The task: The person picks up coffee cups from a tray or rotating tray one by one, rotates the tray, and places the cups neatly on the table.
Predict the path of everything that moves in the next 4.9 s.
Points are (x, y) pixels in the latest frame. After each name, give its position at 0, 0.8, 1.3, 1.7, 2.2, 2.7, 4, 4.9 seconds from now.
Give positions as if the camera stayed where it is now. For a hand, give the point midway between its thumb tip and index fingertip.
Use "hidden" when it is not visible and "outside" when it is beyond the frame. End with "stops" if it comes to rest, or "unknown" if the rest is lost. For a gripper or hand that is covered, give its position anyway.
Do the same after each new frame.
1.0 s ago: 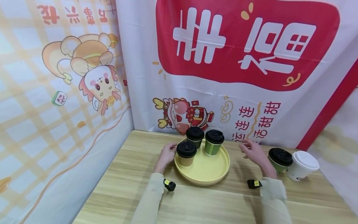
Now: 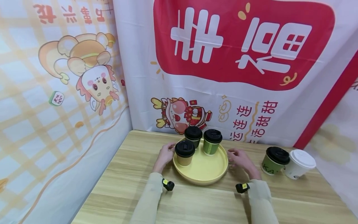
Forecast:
left hand: (174, 145) (173, 145) (173, 144) (171, 142) (169, 139) (173, 139) (198, 170) (199, 180)

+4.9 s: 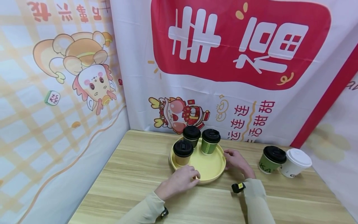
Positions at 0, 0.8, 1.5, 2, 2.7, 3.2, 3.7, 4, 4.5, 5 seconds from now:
left hand: (197, 179) (192, 179) (192, 174) (196, 179) (193, 178) (188, 177) (192, 175) (197, 178) (195, 179) (188, 177)

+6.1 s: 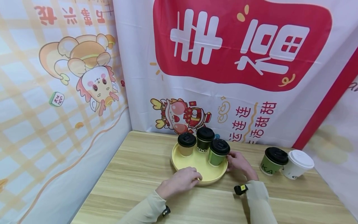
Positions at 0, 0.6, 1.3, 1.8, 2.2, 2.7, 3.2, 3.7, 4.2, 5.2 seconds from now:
left hand: (197, 180) (190, 178) (198, 181) (195, 180) (193, 177) (187, 161) (177, 140) (173, 142) (173, 146) (172, 148)

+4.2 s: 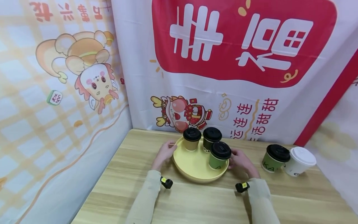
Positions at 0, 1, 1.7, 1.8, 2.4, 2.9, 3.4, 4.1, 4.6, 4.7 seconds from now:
green paper coffee cup with black lid: (219, 156) (219, 156) (219, 156) (219, 156) (219, 156) (218, 156) (216, 156) (217, 156) (225, 153) (227, 152)
right hand: (224, 154) (225, 153) (229, 140) (229, 139) (218, 142) (214, 147) (211, 147) (212, 147) (222, 143) (225, 141)

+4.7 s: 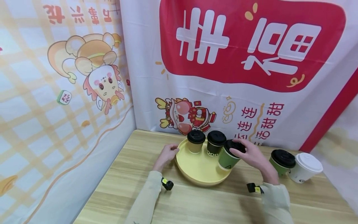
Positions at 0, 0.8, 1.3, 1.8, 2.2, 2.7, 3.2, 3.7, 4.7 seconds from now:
green paper coffee cup with black lid: (231, 155) (247, 152) (253, 155) (254, 157) (255, 158) stops
right hand: (229, 144) (247, 141) (251, 143) (251, 144) (250, 146) (250, 148) (251, 150) (252, 148) (237, 144)

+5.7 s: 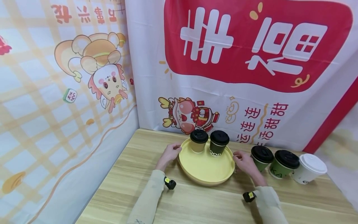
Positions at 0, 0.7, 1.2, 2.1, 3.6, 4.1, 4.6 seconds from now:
left hand: (179, 146) (179, 146) (179, 146) (184, 157) (190, 175) (186, 172) (187, 170)

